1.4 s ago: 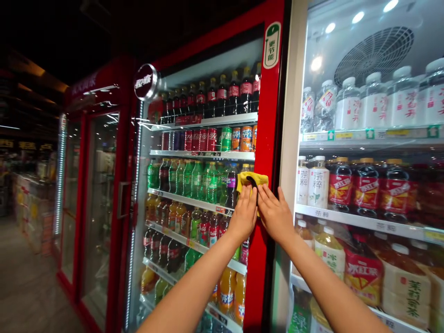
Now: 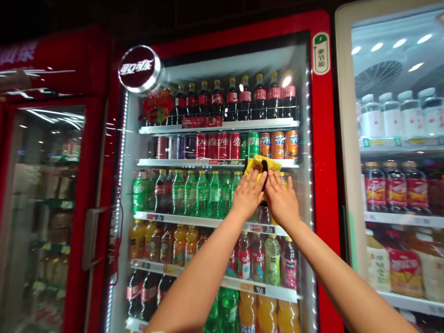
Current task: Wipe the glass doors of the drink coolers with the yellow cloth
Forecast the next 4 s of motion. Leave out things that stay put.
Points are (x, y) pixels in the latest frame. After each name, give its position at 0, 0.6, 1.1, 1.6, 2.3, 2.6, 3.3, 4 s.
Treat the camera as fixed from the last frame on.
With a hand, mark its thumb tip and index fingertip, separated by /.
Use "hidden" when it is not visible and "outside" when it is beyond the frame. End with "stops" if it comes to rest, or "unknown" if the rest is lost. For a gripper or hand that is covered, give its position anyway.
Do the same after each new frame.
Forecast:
yellow cloth with black trim: (263, 166) (222, 167) (196, 171) (175, 174) (140, 192) (141, 188) (115, 208) (162, 244)
left hand: (260, 192)/(265, 173) (224, 195)/(224, 176) (198, 197)/(198, 180) (175, 199)/(175, 182) (145, 213)/(143, 197) (144, 210)/(142, 194) (119, 230)/(120, 214) (166, 270)/(167, 248)
right hand: (268, 193)/(263, 174) (231, 192)/(223, 175) (204, 195)/(197, 181) (178, 198)/(174, 183) (146, 211)/(143, 199) (146, 207)/(142, 196) (120, 227)/(116, 216) (164, 268)/(154, 252)

